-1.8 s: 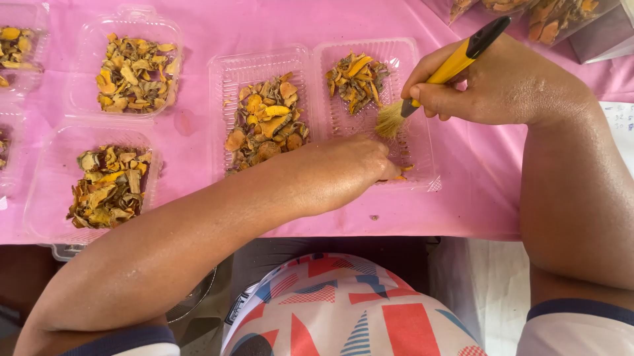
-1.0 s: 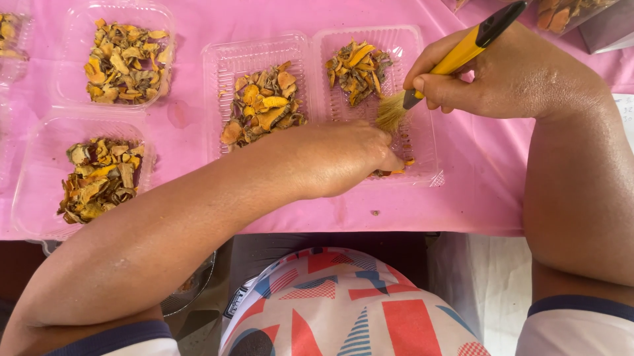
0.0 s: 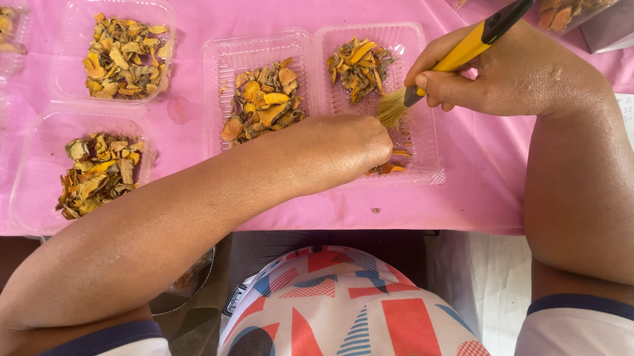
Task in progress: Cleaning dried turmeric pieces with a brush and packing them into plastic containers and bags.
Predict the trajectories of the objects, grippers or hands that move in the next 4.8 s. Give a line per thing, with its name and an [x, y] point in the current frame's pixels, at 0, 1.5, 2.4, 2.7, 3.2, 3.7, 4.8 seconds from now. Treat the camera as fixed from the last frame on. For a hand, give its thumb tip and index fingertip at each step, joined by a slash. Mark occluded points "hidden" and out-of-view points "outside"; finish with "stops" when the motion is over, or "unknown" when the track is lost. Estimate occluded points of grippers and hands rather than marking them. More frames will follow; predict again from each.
yellow-handled brush: [453, 60] [514, 98] [530, 112] [526, 112] [518, 111] [509, 104] [491, 111]
dried turmeric piece: hidden [372, 86] [384, 47] hidden hidden hidden hidden
left hand: [364, 163]/[355, 163] [376, 101]/[372, 86] [362, 50]/[364, 42] [352, 52]/[366, 51] [350, 137]/[355, 138] [371, 145]/[384, 144] [357, 172]/[369, 190]
right hand: [429, 79]/[412, 92] [504, 77]/[474, 105] [513, 95]/[488, 108] [506, 97]/[484, 113] [491, 95]/[473, 104] [485, 89]/[469, 96] [463, 100]/[455, 102]

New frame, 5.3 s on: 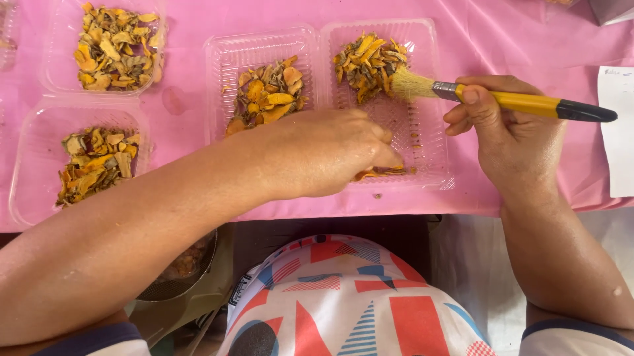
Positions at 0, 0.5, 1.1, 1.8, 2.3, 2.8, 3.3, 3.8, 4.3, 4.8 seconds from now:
yellow-handled brush: [499, 99] [493, 102] [492, 103] [489, 104] [494, 103] [553, 98] [536, 133] [511, 142] [516, 145] [523, 141]
orange dried turmeric slices: hidden hidden hidden hidden hidden [387, 124] [375, 77] [374, 20] [390, 48] [391, 42]
left hand: [361, 169]/[384, 177] [354, 174]/[359, 189] [338, 172]/[342, 189] [347, 170]/[360, 167] [355, 176]/[365, 178] [386, 118]/[352, 119] [375, 106]/[377, 90] [379, 51]/[378, 37] [393, 52]/[378, 43] [343, 99]/[361, 105]
right hand: [472, 87]/[463, 82] [469, 91]/[460, 83] [467, 94]/[460, 83] [464, 93]/[457, 82] [471, 91]/[462, 84] [565, 87]/[531, 85] [521, 121]/[488, 111] [483, 124]/[465, 121] [487, 128]/[474, 121] [493, 122]/[479, 125]

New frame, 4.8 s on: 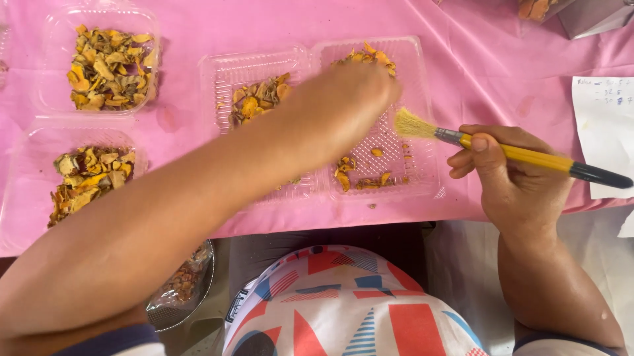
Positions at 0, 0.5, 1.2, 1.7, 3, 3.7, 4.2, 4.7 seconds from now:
yellow-handled brush: [509, 152] [490, 146] [487, 148] [488, 149] [531, 146] [491, 171] [484, 173] [481, 168]
small dried turmeric piece: hidden hidden hidden hidden hidden [387, 54] [375, 48] hidden
left hand: [337, 115]/[354, 120] [355, 183]/[359, 194] [337, 170]/[339, 185] [329, 167]/[332, 187] [344, 153]/[349, 154] [383, 64]/[385, 51] [350, 41]/[382, 41] [339, 160]/[341, 173]
right hand: [480, 135]/[468, 137] [464, 134]/[454, 128] [458, 134]/[451, 129] [459, 135]/[452, 129] [521, 131]/[501, 126] [467, 158]/[453, 149] [460, 160]/[449, 147] [455, 154]/[445, 146]

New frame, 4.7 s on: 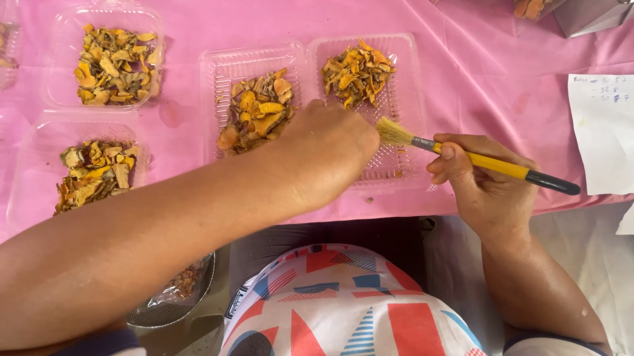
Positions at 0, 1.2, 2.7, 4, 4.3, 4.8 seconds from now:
yellow-handled brush: [475, 159] [476, 158] [420, 131] [441, 34] [382, 89] [432, 116]
left hand: [337, 153]/[338, 166] [344, 162]/[348, 179] [296, 222]/[299, 239] [345, 245]/[360, 226] [329, 230]/[342, 214] [325, 230]/[335, 216]
right hand: [449, 146]/[441, 139] [450, 144]/[443, 138] [381, 143]/[391, 161] [398, 31]/[402, 40] [354, 92]/[360, 114] [378, 123]/[395, 117]

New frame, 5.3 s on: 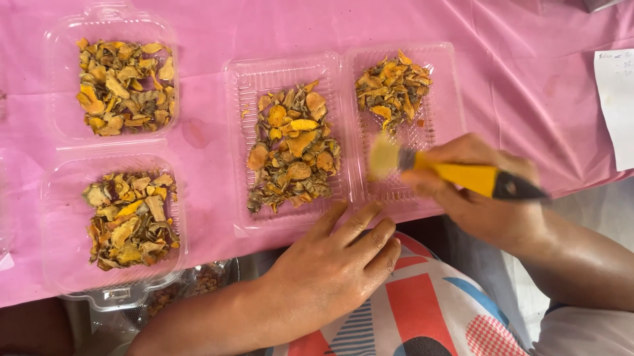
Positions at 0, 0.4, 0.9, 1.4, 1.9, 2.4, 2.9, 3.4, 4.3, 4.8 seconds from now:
yellow-handled brush: [451, 173] [480, 164] [469, 187] [544, 164] [399, 156] [381, 117] [403, 88] [523, 95] [503, 32] [406, 39]
rectangular clear clamshell container of turmeric: [349, 138] [349, 138] [349, 138] [349, 138] [355, 149] [376, 130] [397, 104] [396, 108] [420, 105] [420, 105]
left hand: [383, 262]/[391, 240] [390, 261]/[397, 244] [396, 259]/[400, 242] [388, 264]/[401, 244] [398, 268]/[417, 248] [393, 290]/[409, 274] [370, 289]/[386, 280] [339, 221]/[341, 202] [313, 184]/[290, 138] [321, 184]/[297, 136]
right hand: [410, 186]/[423, 157] [436, 163]/[455, 142] [426, 200]/[434, 176] [499, 177]/[486, 155] [435, 200]/[382, 161] [418, 160]/[365, 141] [435, 86]/[388, 102] [514, 140]/[506, 95] [471, 57]/[456, 33] [390, 54]/[365, 55]

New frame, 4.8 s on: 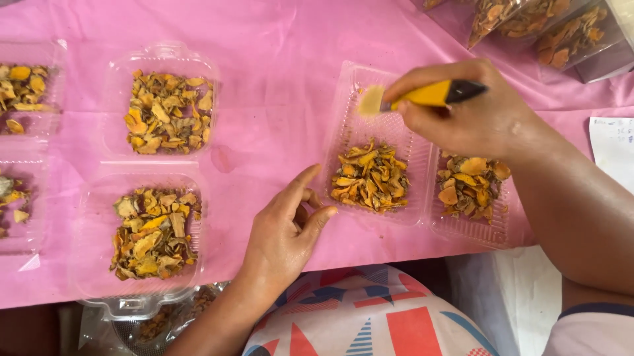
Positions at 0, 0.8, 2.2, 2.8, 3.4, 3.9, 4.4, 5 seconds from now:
yellow-handled brush: [421, 96] [423, 132] [446, 134] [446, 134] [446, 134] [446, 134] [436, 128] [487, 129]
left hand: [335, 213]/[317, 168] [336, 216]/[337, 190] [330, 206]/[338, 188] [323, 204]/[331, 182] [334, 218]/[336, 195] [339, 222]/[339, 202] [335, 226]/[338, 206] [334, 222]/[334, 199]
right hand: [407, 107]/[385, 105] [424, 150]/[388, 132] unknown

